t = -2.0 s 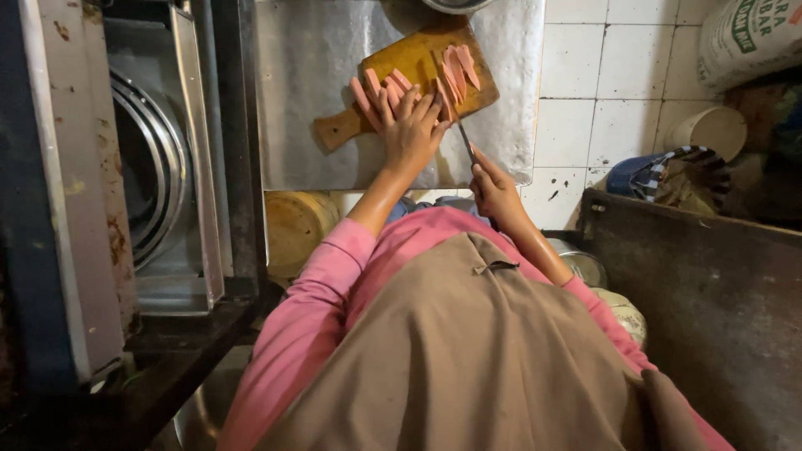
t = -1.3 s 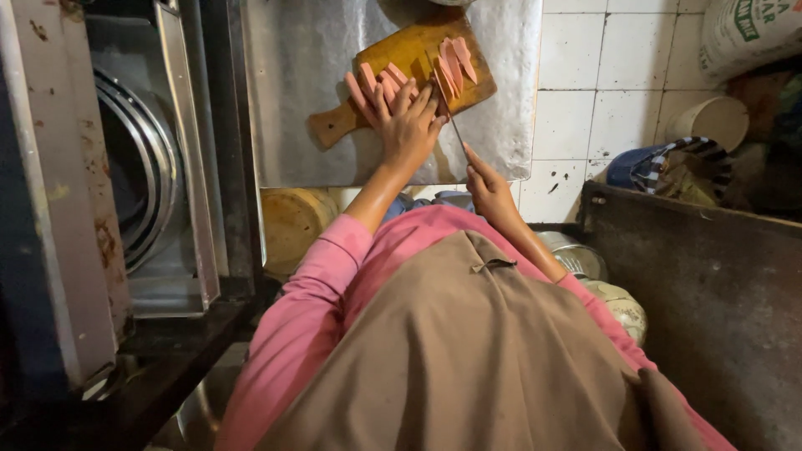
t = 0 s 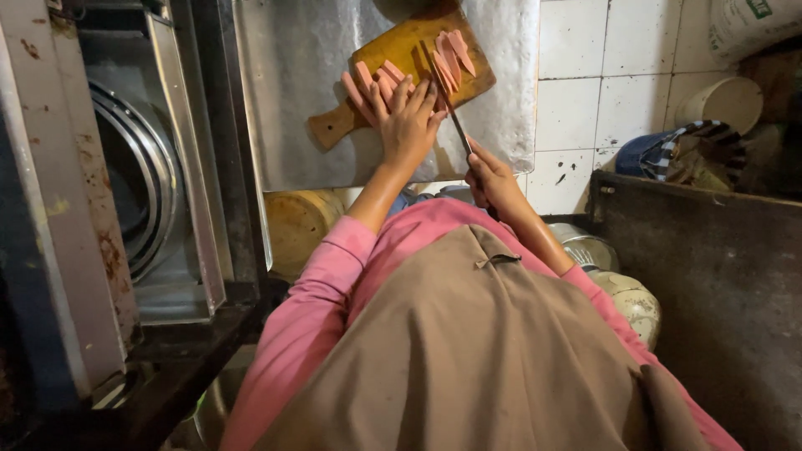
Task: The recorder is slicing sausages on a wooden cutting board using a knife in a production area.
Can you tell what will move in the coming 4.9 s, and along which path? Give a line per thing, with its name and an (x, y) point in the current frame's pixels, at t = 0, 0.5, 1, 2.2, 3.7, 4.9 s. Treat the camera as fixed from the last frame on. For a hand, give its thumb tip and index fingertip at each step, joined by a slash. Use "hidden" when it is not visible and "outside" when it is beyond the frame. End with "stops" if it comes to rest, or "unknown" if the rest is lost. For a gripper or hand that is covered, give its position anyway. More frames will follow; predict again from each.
long knife with black handle: (459, 129) (458, 130) (455, 126) (461, 120) (454, 111) (442, 128)
right hand: (475, 158)/(464, 140) (472, 161)/(461, 140) (468, 159)/(458, 138) (475, 157)/(468, 133) (471, 155)/(461, 124) (458, 176)/(449, 141)

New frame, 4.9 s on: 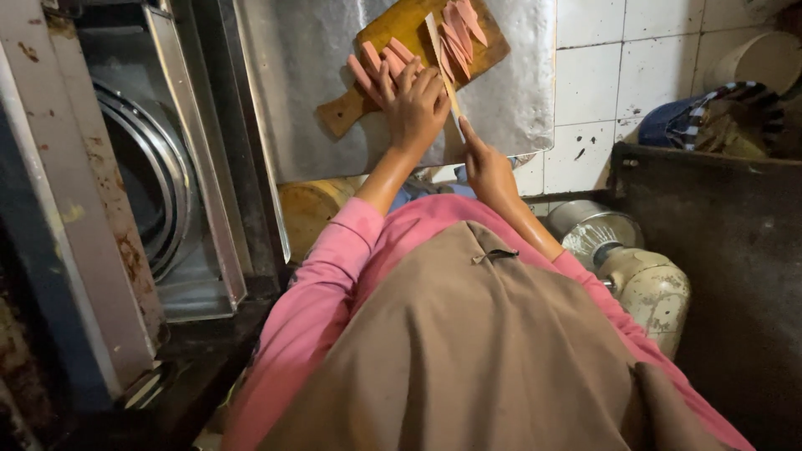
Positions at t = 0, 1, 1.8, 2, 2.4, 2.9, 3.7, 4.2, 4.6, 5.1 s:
long knife with black handle: (455, 109) (455, 115) (461, 112) (455, 115) (453, 112) (455, 102) (452, 113) (453, 100) (494, 80) (550, 38)
large handful of sausage slices: (459, 31) (459, 31) (459, 31) (459, 31) (459, 31) (459, 31) (459, 31) (459, 31) (459, 31) (474, 14)
left hand: (442, 87)/(440, 83) (442, 92)/(441, 91) (442, 93)/(442, 83) (443, 93)/(441, 82) (442, 91)/(441, 89) (441, 94)/(440, 82) (442, 93)/(441, 85) (441, 93)/(440, 83) (447, 72)/(445, 61) (494, 19)/outside
right hand: (473, 158)/(463, 122) (463, 156)/(461, 126) (473, 138)/(462, 115) (463, 149)/(457, 121) (461, 154)/(458, 123) (470, 153)/(464, 116) (459, 148)/(455, 120) (473, 158)/(462, 113) (515, 114)/(494, 89) (575, 64)/(550, 48)

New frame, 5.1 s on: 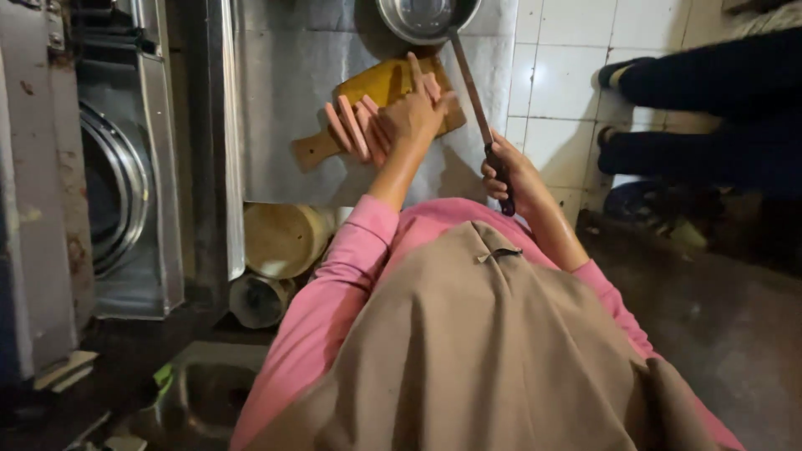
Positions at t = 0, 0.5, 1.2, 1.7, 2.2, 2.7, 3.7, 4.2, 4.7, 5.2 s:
long knife with black handle: (481, 121) (499, 112) (504, 108) (516, 115) (512, 117) (526, 118) (480, 127) (430, 130) (425, 133) (423, 127)
large handful of sausage slices: (431, 88) (418, 86) (409, 48) (435, 20) (435, 20) (435, 20) (435, 20) (435, 20) hidden hidden
small handful of sausage slices: hidden hidden (418, 97) (418, 97) (428, 60) (439, 16) hidden hidden hidden hidden
pink sausage: (372, 106) (372, 106) (372, 106) (372, 106) (372, 106) (372, 106) (373, 105) (399, 112) (407, 126) (405, 123)
left hand: (452, 93)/(404, 57) (425, 90)/(414, 69) (414, 56)/(412, 47) (423, 8)/outside (414, 97)/(407, 76) (428, 29)/(427, 7) (385, 108)/(365, 98) (408, 125)/(394, 89) (415, 131)/(398, 103) (410, 131)/(398, 102)
right hand: (497, 146)/(483, 128) (515, 135)/(495, 116) (522, 134)/(503, 113) (529, 139)/(510, 117) (524, 142)/(510, 120) (536, 141)/(525, 120) (502, 151)/(486, 134) (452, 170)/(442, 144) (447, 171)/(437, 146) (452, 165)/(437, 140)

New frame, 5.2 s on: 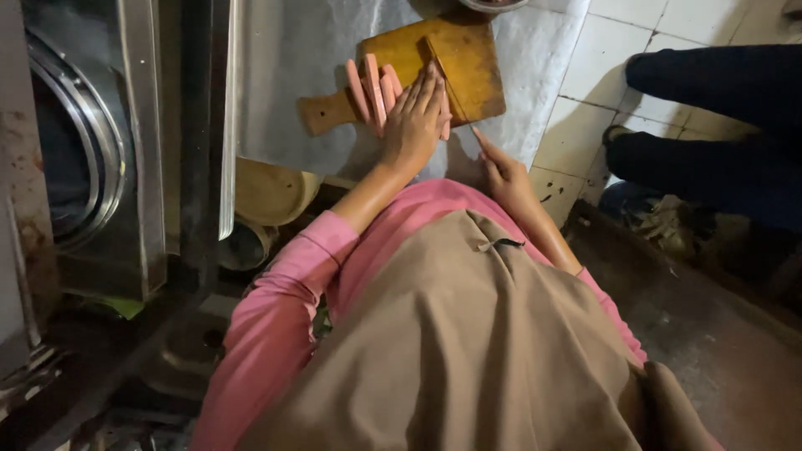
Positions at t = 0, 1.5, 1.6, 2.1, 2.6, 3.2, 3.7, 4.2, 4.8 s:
long knife with black handle: (465, 115) (470, 112) (473, 119) (467, 123) (468, 117) (466, 128) (468, 117) (470, 135) (463, 126)
right hand: (488, 165)/(478, 134) (493, 164)/(482, 125) (491, 169)/(484, 138) (484, 170)/(475, 141) (490, 170)/(478, 129) (483, 170)/(476, 143) (488, 167)/(480, 127) (490, 172)/(478, 152) (482, 173)/(473, 143)

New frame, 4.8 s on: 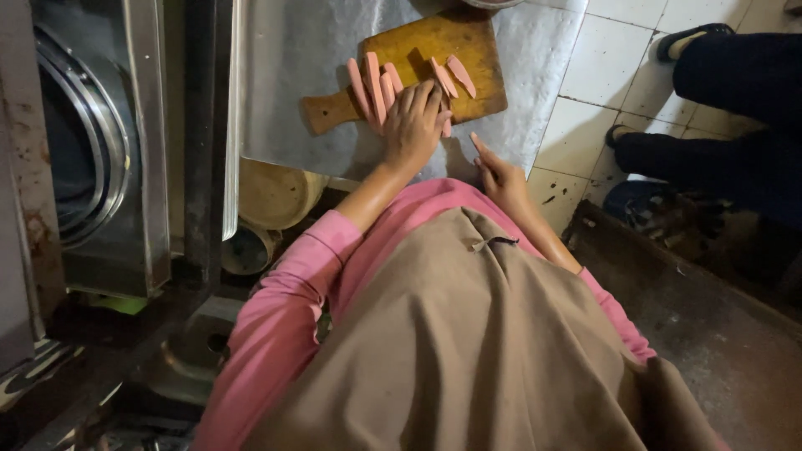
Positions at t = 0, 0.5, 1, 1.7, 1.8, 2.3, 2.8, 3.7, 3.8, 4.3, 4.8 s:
long knife with black handle: (465, 121) (473, 113) (468, 133) (469, 119) (476, 123) (463, 141) (459, 137) (458, 140) (458, 141) (459, 121) (452, 138)
pink sausage: (445, 113) (445, 109) (445, 114) (444, 115) (443, 117) (444, 122) (443, 123) (442, 123) (442, 124) (440, 122) (435, 128)
left hand: (449, 113)/(440, 89) (449, 112)/(440, 81) (448, 111)/(440, 87) (449, 114)/(438, 88) (448, 114)/(439, 89) (446, 114)/(439, 97) (444, 114)/(436, 96) (446, 117)/(436, 100) (445, 118)/(436, 100) (444, 117)/(436, 93) (442, 135)/(431, 108)
right hand: (484, 169)/(475, 139) (496, 162)/(485, 126) (486, 171)/(477, 148) (487, 165)/(480, 134) (485, 164)/(485, 136) (475, 173)/(467, 149) (469, 171)/(461, 149) (469, 176)/(463, 153) (468, 176)/(462, 152) (474, 169)/(470, 134) (477, 190)/(463, 155)

